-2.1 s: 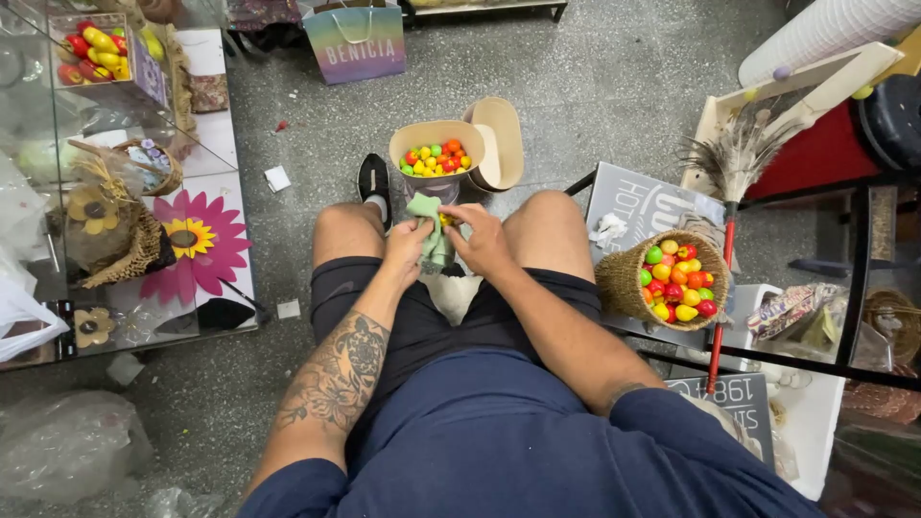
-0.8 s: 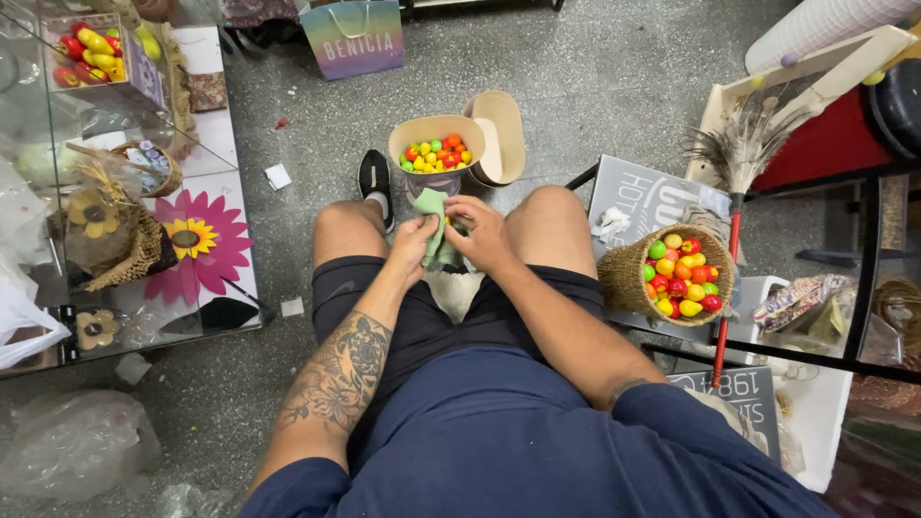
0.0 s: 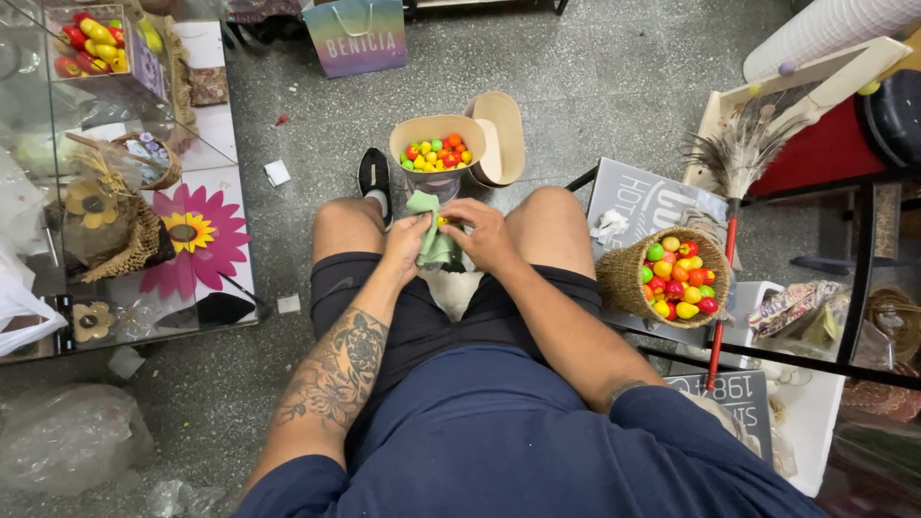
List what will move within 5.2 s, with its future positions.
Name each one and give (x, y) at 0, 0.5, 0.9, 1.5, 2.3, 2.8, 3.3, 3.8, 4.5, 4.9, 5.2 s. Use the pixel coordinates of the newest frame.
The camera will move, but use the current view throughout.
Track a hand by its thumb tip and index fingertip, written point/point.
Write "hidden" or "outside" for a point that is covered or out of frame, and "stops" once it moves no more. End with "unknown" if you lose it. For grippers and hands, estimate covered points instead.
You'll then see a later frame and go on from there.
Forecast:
light green cloth: (430, 230) (434, 226) (432, 226) (431, 225) (416, 219) (419, 218) (430, 219) (445, 223) (448, 227) (454, 221) (456, 218)
small yellow artificial fruit: (440, 222) (441, 220) (442, 220) (442, 219) (450, 166) hidden hidden hidden hidden hidden hidden
small yellow artificial fruit: hidden hidden hidden hidden hidden hidden hidden hidden (668, 255) (690, 207) (496, 208)
left hand: (428, 213)/(432, 221) (430, 212)/(436, 220) (433, 213)/(437, 220) (430, 216)/(430, 222) (414, 214)/(420, 217) (416, 213)/(422, 216) (420, 209)/(429, 214) (431, 204)/(443, 209) stops
right hand: (440, 228)/(440, 217) (438, 224)/(441, 212) (441, 224)/(440, 213) (446, 222)/(440, 213) (452, 175)/(453, 163) (464, 166)/(469, 160) (645, 167)/(648, 164) (666, 267)/(673, 246) (659, 262)/(670, 253) (682, 224)/(694, 195) (493, 214)/(493, 201)

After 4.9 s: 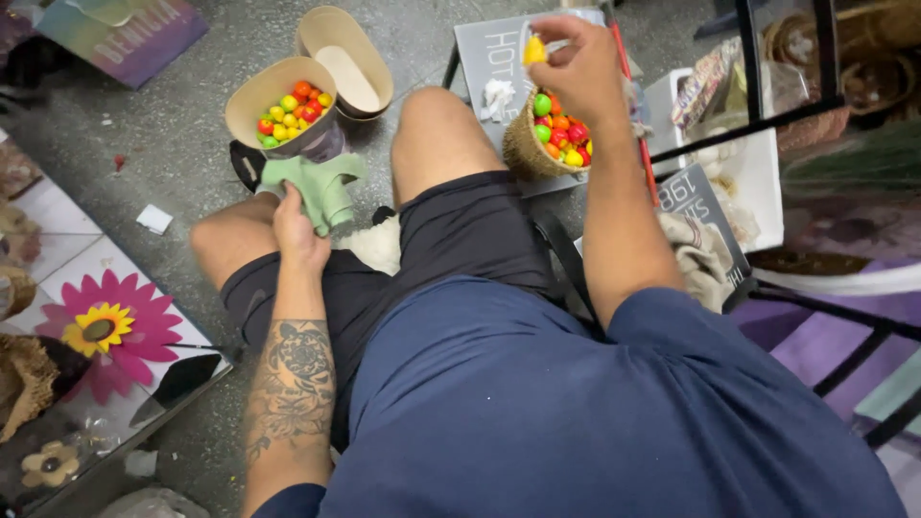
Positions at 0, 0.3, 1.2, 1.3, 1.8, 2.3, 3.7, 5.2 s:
light green cloth: (318, 187) (320, 183) (299, 191) stops
small yellow artificial fruit: (535, 53) (348, 153) (320, 175) (318, 176) (300, 190) hidden (302, 193) (304, 195)
left hand: (286, 184)/(306, 176) (292, 177)/(306, 179) (308, 193)/(305, 187) (306, 187)/(305, 184) (307, 184)/(315, 189) (307, 181)/(314, 185) (298, 182)/(308, 186) (296, 184)/(308, 188)
right hand: (536, 76)/(533, 37) (349, 162)/(341, 147) (310, 191)/(296, 184) (312, 191)/(296, 183) (314, 192)/(287, 183) (316, 193)/(304, 181) (305, 200)/(293, 185) (303, 208)/(293, 191)

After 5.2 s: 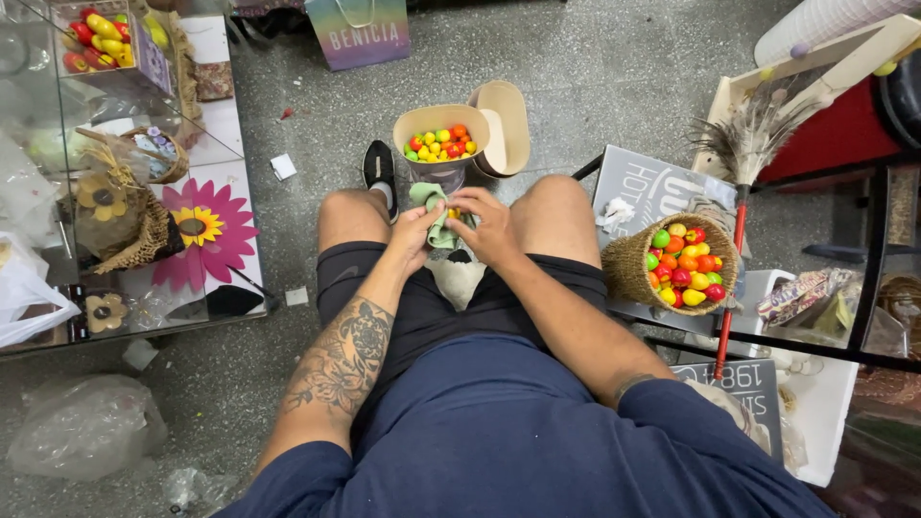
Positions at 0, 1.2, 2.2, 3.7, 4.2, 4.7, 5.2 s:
light green cloth: (435, 213) (436, 210) (436, 211) (455, 197) (461, 214) (462, 213) (466, 194)
small yellow artificial fruit: hidden hidden hidden hidden (717, 266) (716, 261) (516, 179)
left hand: (440, 202)/(444, 209) (443, 202)/(444, 209) (442, 201)/(447, 213) (452, 200)/(445, 191) (448, 208)/(452, 200) (451, 204)/(454, 198) (443, 177)/(457, 188)
right hand: (446, 222)/(448, 206) (453, 216)/(448, 203) (442, 218)/(442, 198) (727, 217)/(736, 215) (717, 278)/(722, 262) (710, 275)/(723, 257) (516, 193)/(520, 167)

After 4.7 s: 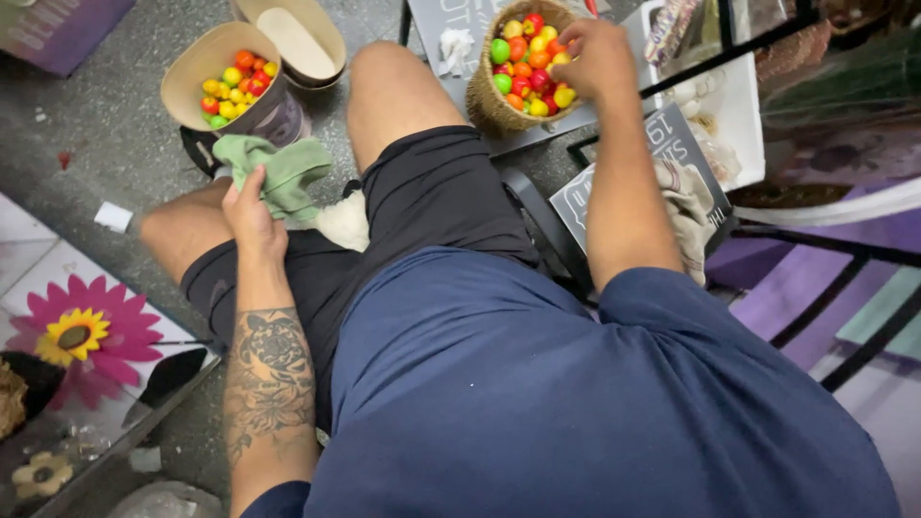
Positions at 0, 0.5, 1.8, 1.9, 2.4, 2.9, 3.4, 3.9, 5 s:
light green cloth: (279, 173) (264, 152) (257, 177) (255, 172) (263, 180) (258, 179) (263, 178) stops
small yellow artificial fruit: (561, 59) (302, 100) (246, 168) (245, 168) (240, 168) (234, 168) (243, 175) (242, 171) (250, 173)
left hand: (257, 172)/(259, 161) (221, 151)/(251, 150) (255, 163)/(254, 164) (250, 162)/(259, 163) (249, 164)/(260, 167) (247, 168)/(251, 171) (247, 161)/(263, 165) (252, 166)/(261, 169) (254, 166)/(267, 171)
right hand: (563, 78)/(565, 50) (314, 116)/(298, 83) (257, 170)/(235, 161) (255, 168)/(233, 162) (252, 171)/(229, 161) (242, 174)/(226, 160) (255, 172)/(231, 167) (253, 173)/(226, 158) (260, 183)/(237, 166)

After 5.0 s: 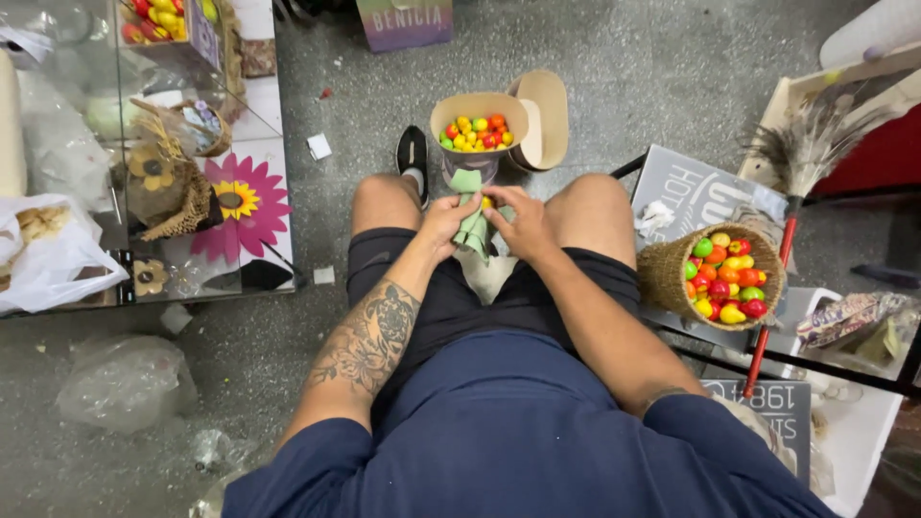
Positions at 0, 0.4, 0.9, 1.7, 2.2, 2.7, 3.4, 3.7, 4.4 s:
small yellow artificial fruit: (486, 201) (486, 200) (486, 198) (487, 207) (483, 204) (484, 204) (479, 197) (492, 161) hidden
left hand: (477, 195)/(477, 203) (478, 190)/(478, 199) (478, 194)/(480, 205) (480, 196)/(478, 202) (474, 193)/(475, 200) (477, 197)/(478, 203) (471, 189)/(466, 194) (447, 191)/(453, 194) (450, 190)/(463, 186)
right hand: (486, 211)/(484, 192) (489, 205)/(483, 184) (487, 204)/(483, 179) (480, 218)/(484, 199) (487, 208)/(483, 195) (483, 211)/(481, 194) (481, 208)/(482, 194) (495, 166)/(494, 155) (681, 179)/(686, 174)

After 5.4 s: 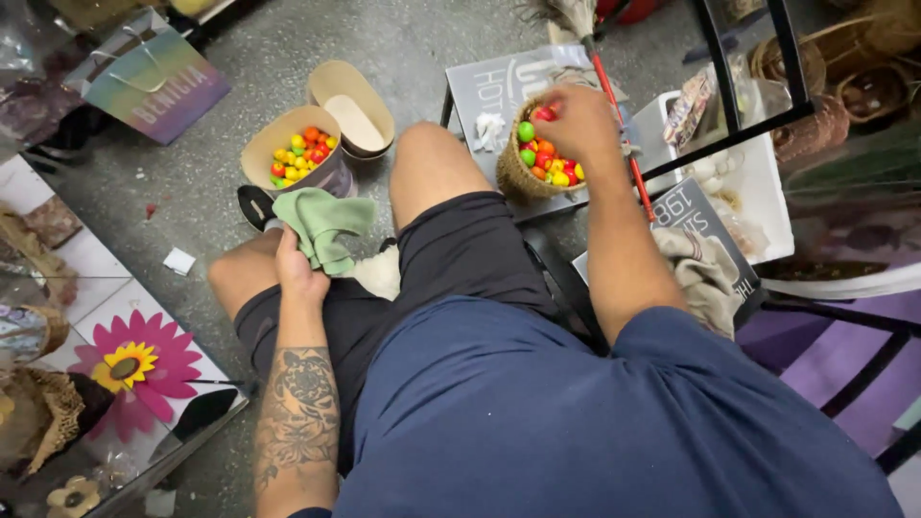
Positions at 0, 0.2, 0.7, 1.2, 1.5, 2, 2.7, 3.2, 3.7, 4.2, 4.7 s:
light green cloth: (325, 223) (320, 218) (318, 236) (317, 239) (318, 240) (324, 238) (330, 239) (317, 231) (323, 235) stops
small red artificial fruit: (545, 114) (416, 125) (321, 217) (311, 222) (305, 226) (306, 222) hidden hidden hidden (306, 219) (309, 216)
left hand: (286, 223)/(305, 212) (292, 221)/(295, 211) (308, 220)/(315, 220) (309, 223)/(314, 223) (299, 224)/(309, 225) (306, 224)/(317, 223) (304, 219)/(317, 223) (303, 207)/(308, 211) (304, 217)/(316, 221) (302, 221)/(316, 222) (310, 219)/(315, 221)
right hand: (543, 124)/(548, 106) (415, 140)/(411, 118) (329, 232)/(313, 211) (307, 226)/(308, 218) (306, 229)/(298, 220) (310, 222)/(302, 219) (313, 228)/(300, 216) (303, 214)/(295, 210) (318, 227)/(305, 218) (315, 223)/(304, 209) (315, 226)/(299, 209)

